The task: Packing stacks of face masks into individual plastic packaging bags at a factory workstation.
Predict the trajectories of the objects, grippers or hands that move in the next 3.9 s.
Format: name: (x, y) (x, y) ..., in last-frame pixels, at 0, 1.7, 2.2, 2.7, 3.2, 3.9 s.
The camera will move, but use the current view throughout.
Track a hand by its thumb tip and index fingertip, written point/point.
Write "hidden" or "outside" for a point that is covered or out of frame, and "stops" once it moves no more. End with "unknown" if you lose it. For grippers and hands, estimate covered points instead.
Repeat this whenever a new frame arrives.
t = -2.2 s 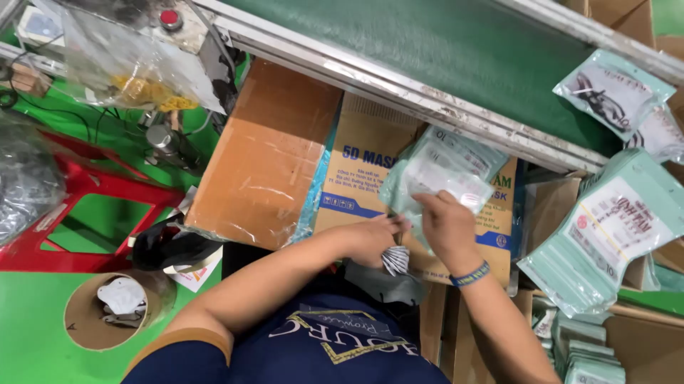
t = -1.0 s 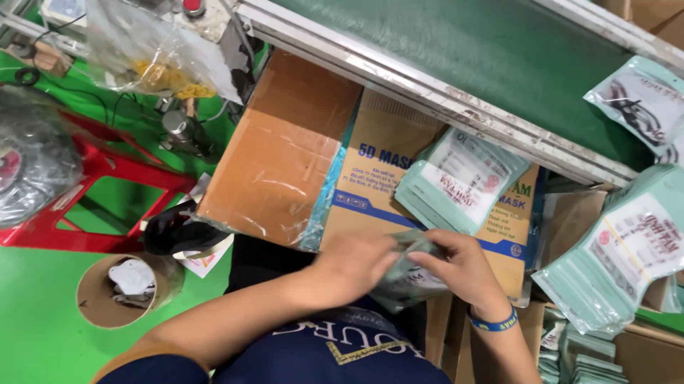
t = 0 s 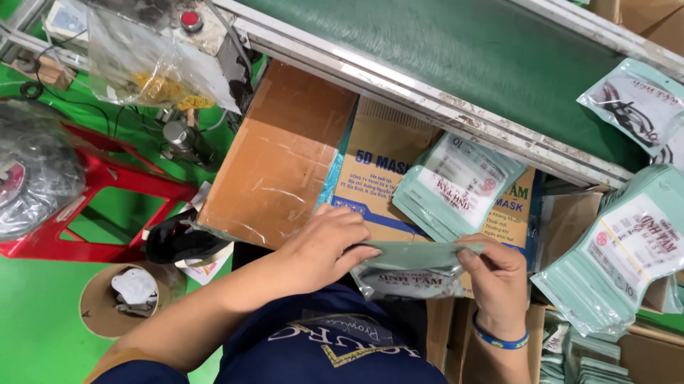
mint green plastic mask bag: (411, 271) outside stops
stack of grey face masks: (409, 282) outside stops
stack of grey face masks: hidden outside (394, 172) (341, 196) (334, 213) (355, 224)
left hand: (373, 257)/(360, 251) outside (357, 197)/(355, 105) (328, 218)/(325, 175) (328, 236)/(330, 181) (330, 212)/(341, 199)
right hand: (460, 256)/(456, 250) (460, 198)/(468, 187) (405, 197)/(416, 172) (352, 226)/(363, 180) (348, 227)/(352, 185) (349, 247)/(349, 231)

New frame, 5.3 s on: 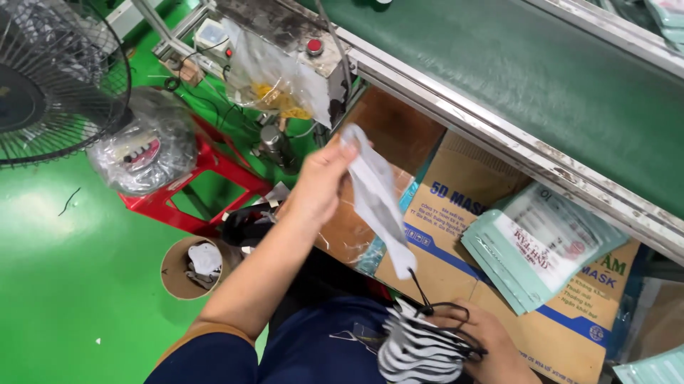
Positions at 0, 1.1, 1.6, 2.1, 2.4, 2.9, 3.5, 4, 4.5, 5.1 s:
mint green plastic mask bag: (543, 243) (543, 243) (543, 243) (543, 243) (543, 243) (543, 243) (543, 243) (543, 243) (555, 250) (565, 279)
stack of grey face masks: (422, 347) (410, 341) (432, 341) (417, 337) (430, 261) (426, 243) (436, 241) (457, 313) (459, 312) (469, 243)
single grey face mask: (376, 197) (393, 223) (388, 216) (402, 228) hidden hidden hidden hidden hidden hidden
left hand: (349, 149)/(362, 149) (355, 167)/(374, 166) (350, 167)/(366, 170) (369, 185)/(383, 189) (393, 236)/(420, 222) (396, 257)/(425, 203) (401, 258)/(412, 234) (438, 309)/(470, 275) (447, 307)/(460, 294) (447, 239)/(467, 221)
right hand: (447, 352)/(432, 324) (441, 334)/(425, 313) (454, 340)/(446, 320) (437, 332)/(432, 311) (423, 291)/(432, 263) (423, 264)/(437, 236) (427, 276)/(433, 250) (488, 279)/(496, 266) (523, 256)/(513, 239) (494, 251)/(504, 231)

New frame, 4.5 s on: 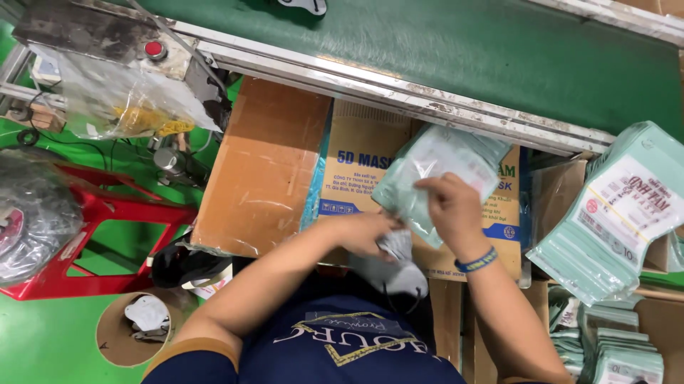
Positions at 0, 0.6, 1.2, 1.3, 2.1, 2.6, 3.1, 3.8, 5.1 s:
mint green plastic mask bag: (444, 181) (453, 206) (422, 204) (408, 204) (385, 250) (485, 229) (523, 154) (560, 80) (560, 80)
stack of grey face masks: (393, 267) (377, 202) (394, 202) (408, 201) (381, 261) (478, 245) (524, 166) (571, 85) (571, 85)
stack of grey face masks: hidden outside outside outside outside outside outside (389, 33) (347, 209)
left hand: (387, 265)/(397, 248) (363, 203)/(376, 180) (374, 219)/(385, 208) (373, 230)/(386, 222) (372, 241)/(373, 229) (434, 219)/(415, 209) (421, 29)/outside (382, 39)/(376, 1) (338, 221)/(332, 183)
right hand: (433, 194)/(419, 182) (404, 200)/(407, 179) (397, 219)/(403, 190) (372, 242)/(371, 210) (393, 234)/(390, 229) (528, 214)/(528, 203) unknown

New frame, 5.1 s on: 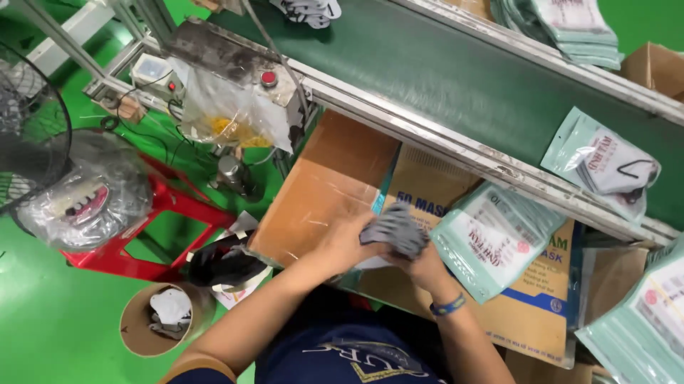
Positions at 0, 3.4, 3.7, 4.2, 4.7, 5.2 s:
mint green plastic mask bag: (495, 240) hidden hidden hidden (523, 299) (635, 140)
stack of grey face masks: (393, 235) hidden hidden hidden (532, 328) (633, 147)
right hand: (384, 247)/(390, 228) (438, 279)/(435, 270) (425, 264)/(425, 248) (478, 309)/(476, 300) (510, 322)/(512, 293) (574, 241)/(620, 213)

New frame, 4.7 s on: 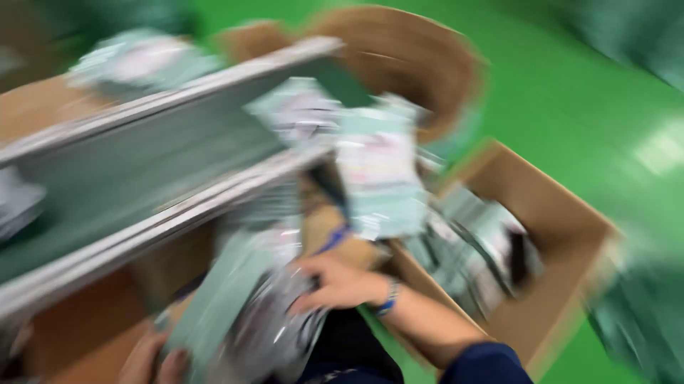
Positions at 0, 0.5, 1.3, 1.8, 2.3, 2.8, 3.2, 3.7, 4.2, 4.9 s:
mint green plastic mask bag: (251, 309) (269, 114) stops
mint green plastic mask bag: hidden (247, 278) (247, 278) (247, 278) (247, 278) (247, 278) (247, 278) (247, 278) (244, 279) (258, 308)
stack of grey face masks: (273, 320) (274, 118) stops
stack of grey face masks: (16, 203) (16, 203) (184, 232) (232, 318) (234, 348) (250, 349) (252, 357) (304, 357) (313, 358) (251, 326)
right hand: (294, 306)/(281, 283) (266, 213)/(256, 176) (171, 334)/(152, 273) outside/(174, 357) outside/(183, 376) outside/(203, 379) outside (271, 328)/(263, 312) (267, 319)/(253, 309) (239, 338)/(221, 323)

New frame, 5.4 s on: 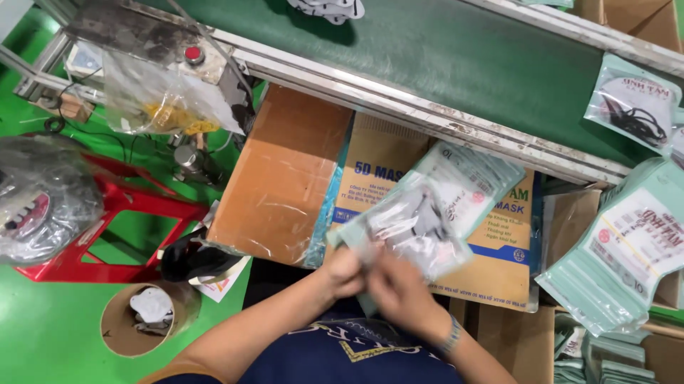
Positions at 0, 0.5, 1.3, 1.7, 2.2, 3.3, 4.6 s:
mint green plastic mask bag: (406, 235) (409, 273) (418, 276) (406, 271) (402, 285) (505, 82) (505, 82)
stack of grey face masks: (409, 229) (409, 285) (417, 287) (405, 281) (402, 296) (514, 88) (514, 88)
stack of grey face masks: (328, 9) (328, 9) (328, 9) (328, 9) (328, 9) outside (349, 190)
left hand: (383, 249)/(396, 241) (394, 257)/(393, 225) (380, 255)/(371, 249) (394, 259)/(394, 247) (397, 264)/(397, 254) (317, 19)/outside (348, 203)/(355, 178)
right hand: (379, 274)/(380, 253) (415, 261)/(412, 254) (469, 259)/(465, 250) (437, 257)/(435, 251) (421, 261)/(419, 258) unknown

